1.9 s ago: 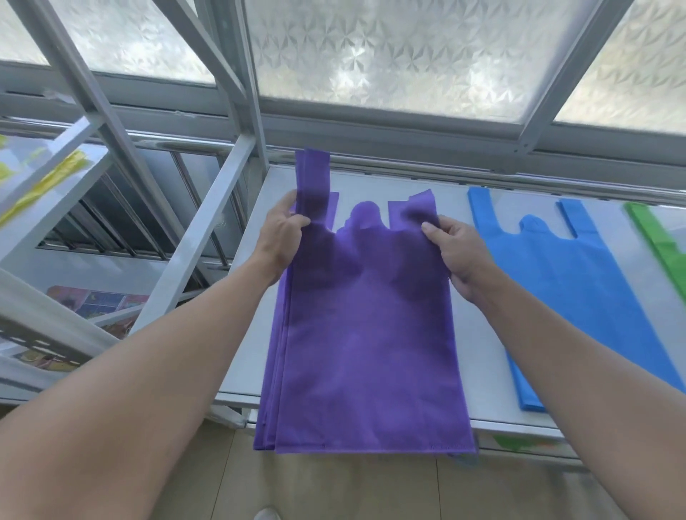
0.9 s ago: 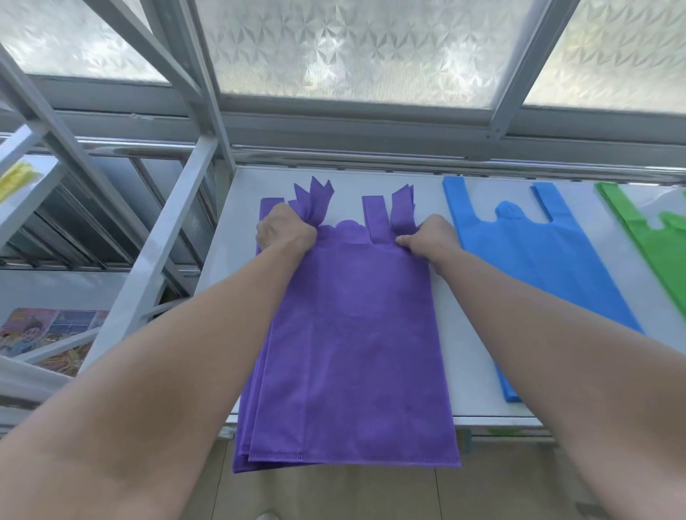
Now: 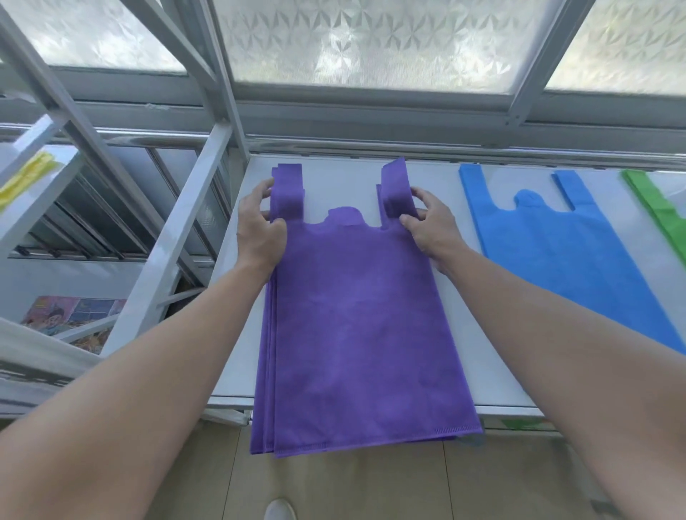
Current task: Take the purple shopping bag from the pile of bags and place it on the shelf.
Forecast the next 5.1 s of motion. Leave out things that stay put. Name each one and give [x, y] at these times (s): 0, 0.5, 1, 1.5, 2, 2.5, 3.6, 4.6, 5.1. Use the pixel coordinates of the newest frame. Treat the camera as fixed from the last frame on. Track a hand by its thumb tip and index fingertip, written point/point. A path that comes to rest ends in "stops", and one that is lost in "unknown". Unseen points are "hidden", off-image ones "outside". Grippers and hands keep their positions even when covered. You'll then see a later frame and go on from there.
purple shopping bags: [359, 316] [353, 317] [352, 314] [350, 311] [349, 312] [350, 308] [345, 262] stops
left hand: [275, 225]/[278, 182] [255, 331]/[252, 293] [258, 381]/[256, 342] [272, 389]/[266, 347] [310, 449]/[318, 398] [308, 394]/[304, 380] [290, 354]/[301, 337] [282, 321]/[290, 315] [286, 329]/[291, 321]
right hand: [405, 218]/[408, 192] [423, 336]/[443, 303] [410, 388]/[430, 324] [419, 385]/[422, 335] [411, 442]/[400, 369] [435, 394]/[413, 368] [417, 347]/[392, 323] [413, 313]/[412, 308] [420, 300]/[427, 304]

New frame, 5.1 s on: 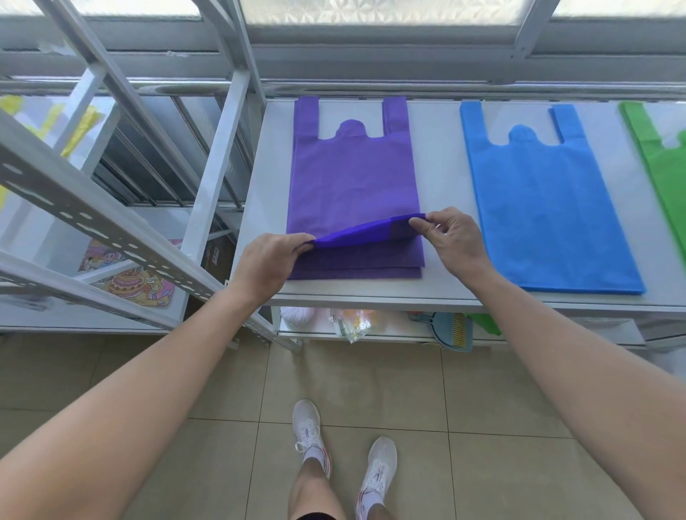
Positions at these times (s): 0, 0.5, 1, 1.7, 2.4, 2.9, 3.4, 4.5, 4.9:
left hand: [307, 243]/[311, 238] [312, 263]/[313, 260] [313, 271]/[316, 266] [301, 268]/[312, 257] [289, 251]/[272, 219] [300, 238]/[315, 227] [298, 232]/[310, 223] [297, 244]/[303, 234] [294, 249]/[298, 240]
right hand: [412, 219]/[418, 224] [418, 252]/[414, 248] [420, 271]/[413, 266] [422, 261]/[417, 256] [423, 268]/[416, 261] [428, 251]/[431, 246] [415, 245]/[413, 259] [422, 247]/[422, 243] [417, 246]/[422, 245]

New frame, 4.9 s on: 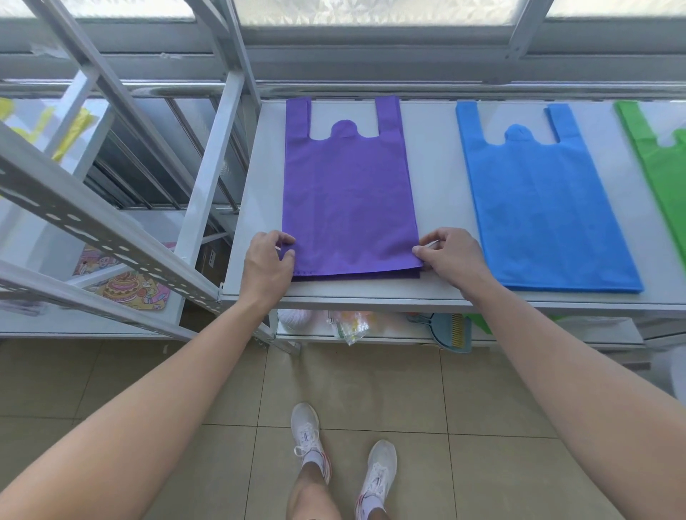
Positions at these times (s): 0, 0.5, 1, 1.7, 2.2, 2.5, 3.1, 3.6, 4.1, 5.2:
left hand: [290, 250]/[294, 241] [291, 245]/[298, 240] [293, 250]/[298, 243] [380, 269]/[367, 249] [314, 261]/[328, 251] [303, 249]/[305, 246] [276, 255]/[265, 246] [287, 234]/[289, 217] [290, 240]/[295, 236] [322, 271]/[326, 252]
right hand: [414, 247]/[419, 245] [417, 240]/[420, 243] [419, 240]/[421, 245] [404, 264]/[396, 253] [403, 241]/[397, 235] [408, 235]/[406, 238] [430, 246]/[411, 241] [408, 237]/[416, 229] [416, 241]/[420, 229] [391, 273]/[398, 249]

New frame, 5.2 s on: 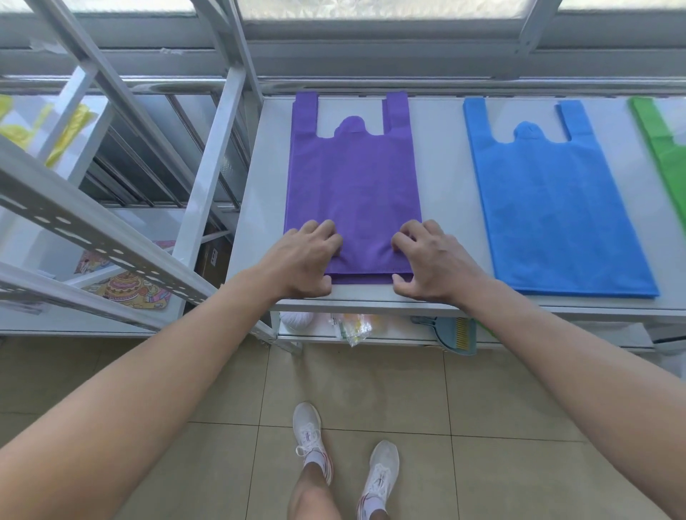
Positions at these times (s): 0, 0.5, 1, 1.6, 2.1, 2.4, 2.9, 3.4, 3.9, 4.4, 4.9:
purple shopping bags: [353, 192] [353, 191] [353, 190] [350, 194] [350, 199] [348, 202] [346, 204] [348, 204] [353, 226] [357, 238] [357, 238]
left hand: [325, 273]/[329, 253] [315, 246]/[322, 242] [286, 246]/[294, 243] [298, 243]/[293, 243] [295, 246]/[285, 250] [292, 245]/[281, 251] [296, 258]/[272, 245] [301, 254]/[285, 253] [303, 270]/[300, 270] [312, 149]/[281, 145] [317, 142]/[289, 141]
right hand: [396, 276]/[403, 251] [408, 261]/[401, 246] [431, 235]/[431, 226] [409, 241]/[410, 236] [408, 248]/[417, 251] [408, 253]/[419, 254] [410, 253]/[414, 246] [398, 251]/[418, 255] [408, 272]/[406, 272] [389, 146]/[416, 138] [386, 143]/[421, 129]

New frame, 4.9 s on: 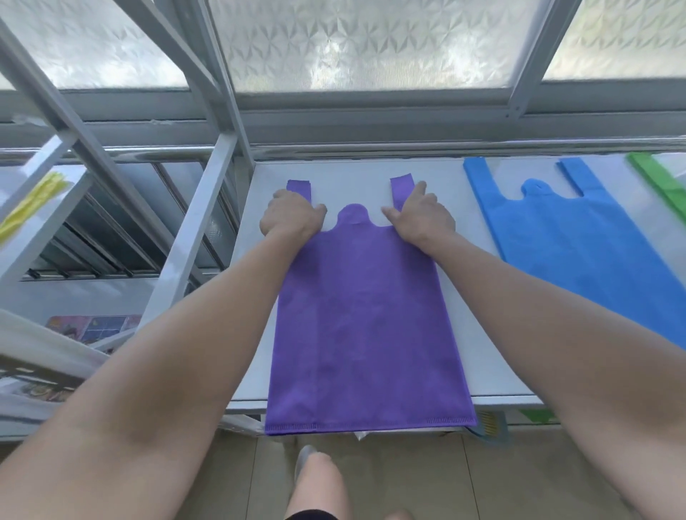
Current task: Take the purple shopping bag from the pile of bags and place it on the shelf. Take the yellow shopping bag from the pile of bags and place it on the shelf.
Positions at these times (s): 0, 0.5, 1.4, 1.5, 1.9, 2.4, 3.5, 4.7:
purple shopping bags: [362, 309] [363, 303] [364, 275] [363, 273] [371, 283] [371, 283] hidden hidden
yellow shopping bags: [30, 206] [30, 206] [30, 206] [30, 206] [30, 206] [30, 206] [30, 206] outside
left hand: [313, 204]/[283, 205] [280, 341]/[278, 355] [284, 312]/[287, 315] [286, 312]/[279, 307] [320, 355]/[288, 262] unknown
right hand: [390, 204]/[425, 188] [437, 326]/[441, 339] [447, 306]/[449, 315] [448, 307]/[457, 310] [453, 325]/[467, 243] unknown

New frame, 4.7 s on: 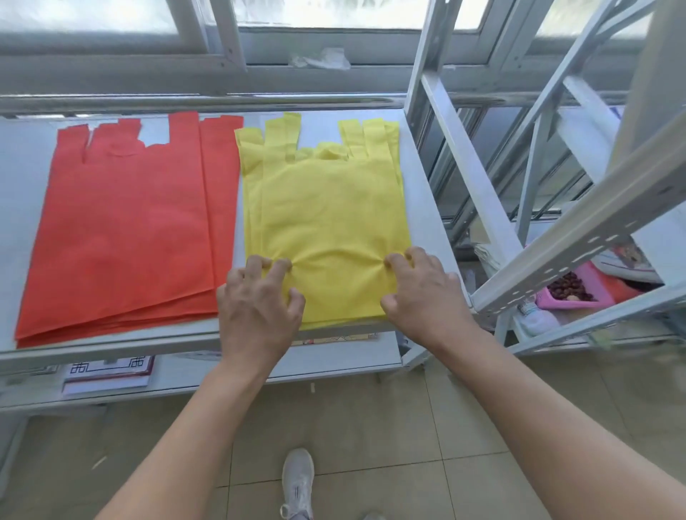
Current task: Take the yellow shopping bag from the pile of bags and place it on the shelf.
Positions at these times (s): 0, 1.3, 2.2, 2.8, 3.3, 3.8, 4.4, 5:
yellow shopping bags: [327, 225] [344, 261] [346, 286] [344, 271] [340, 265] [342, 271] [342, 266] [336, 272]
left hand: [290, 290]/[284, 268] [299, 190]/[331, 176] [311, 221]/[336, 216] [256, 171]/[271, 155] [249, 157]/[253, 133] [266, 184]/[236, 164] [275, 171]/[246, 155] [290, 166]/[257, 127]
right hand: [391, 292]/[391, 263] [376, 173]/[402, 154] [411, 178]/[403, 183] [397, 170]/[397, 153] [376, 155]/[376, 128] [358, 176]/[378, 177] [384, 180]/[397, 158] [381, 193]/[383, 181]

